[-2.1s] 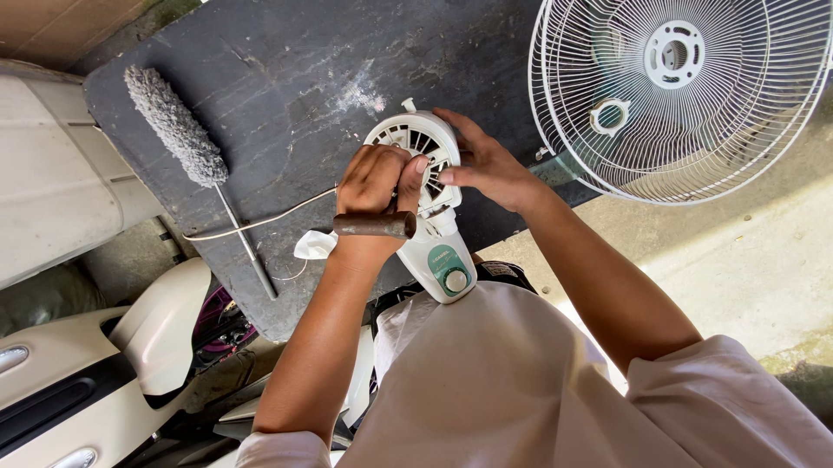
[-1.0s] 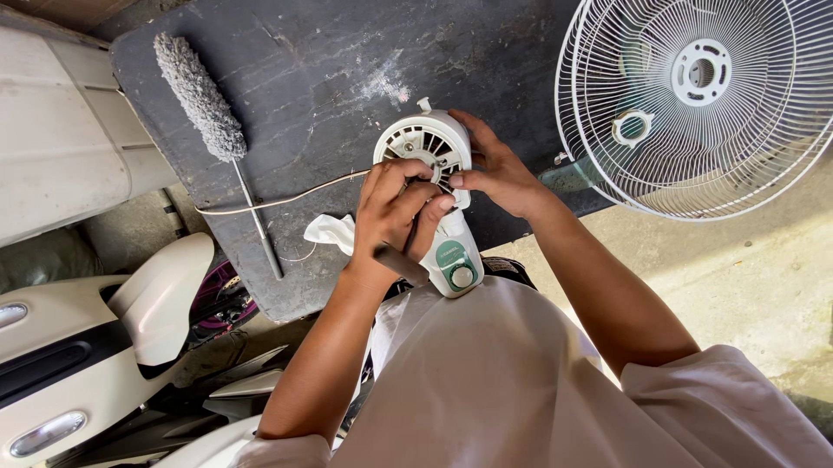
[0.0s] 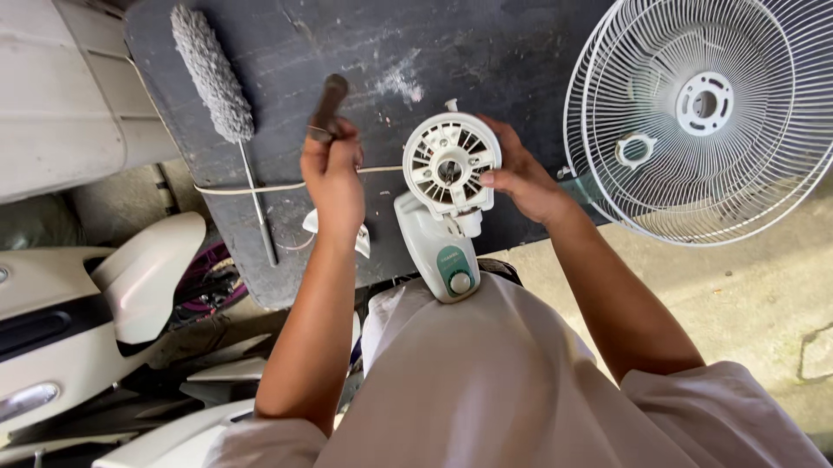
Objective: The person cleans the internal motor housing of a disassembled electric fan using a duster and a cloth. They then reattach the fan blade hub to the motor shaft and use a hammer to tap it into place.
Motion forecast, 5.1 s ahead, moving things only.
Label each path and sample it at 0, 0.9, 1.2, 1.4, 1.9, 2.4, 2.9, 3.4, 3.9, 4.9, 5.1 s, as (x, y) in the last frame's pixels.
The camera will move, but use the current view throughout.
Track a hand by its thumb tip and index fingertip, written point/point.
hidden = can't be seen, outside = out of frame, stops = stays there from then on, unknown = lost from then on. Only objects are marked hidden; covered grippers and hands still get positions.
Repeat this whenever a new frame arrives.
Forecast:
rusty T-handle screwdriver: (327, 109) (381, 140) (388, 153) (385, 160) (332, 212) (376, 246) (385, 257) (393, 257) stops
left hand: (356, 134)/(350, 130) (419, 138)/(421, 128) (424, 148)/(425, 134) (419, 160)/(422, 145) (374, 197)/(377, 192) (415, 219)/(413, 209) (416, 225)/(410, 212) (419, 230)/(411, 213) stops
right hand: (481, 182)/(476, 119) (481, 178)/(480, 117) (481, 179)/(480, 117) (484, 181)/(482, 120) (485, 194)/(476, 128) (475, 204)/(470, 132) (469, 209)/(463, 136) stops

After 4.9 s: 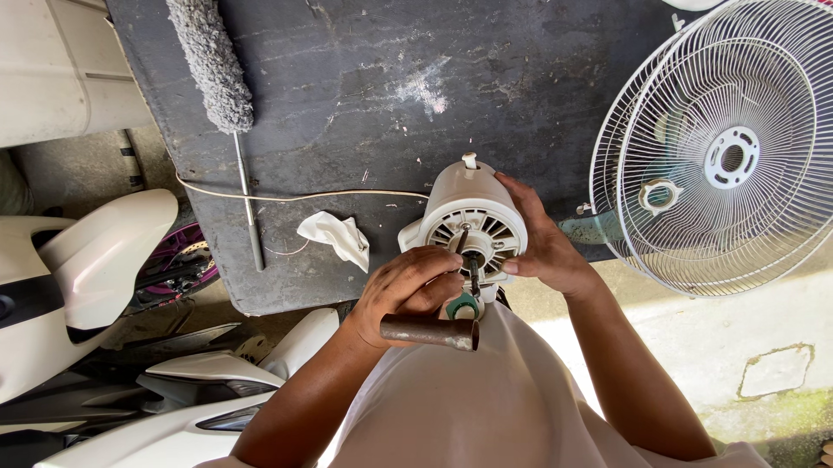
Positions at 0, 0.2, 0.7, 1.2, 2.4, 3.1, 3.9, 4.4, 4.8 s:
white fan motor body: (470, 247) (468, 246) (471, 250) (472, 251) (483, 255) (481, 259) (470, 260) (468, 259) (449, 262)
rusty T-handle screwdriver: (429, 330) (431, 327) (459, 271) (457, 290) (456, 270) (432, 262) (436, 275) (460, 256) (423, 289)
left hand: (460, 296)/(454, 281) (460, 292)/(455, 276) (451, 255)/(458, 244) (466, 260)/(465, 261) (487, 263)/(486, 246) (474, 258)/(470, 236) (430, 290)/(446, 269) (432, 279)/(451, 260) (435, 309)/(414, 272)
right hand: (505, 270)/(502, 177) (505, 270)/(501, 178) (494, 259)/(497, 174) (499, 259)/(499, 174) (510, 261)/(506, 174) (509, 260)/(508, 175) (498, 250)/(508, 175) (488, 238)/(506, 169) (477, 243)/(493, 178)

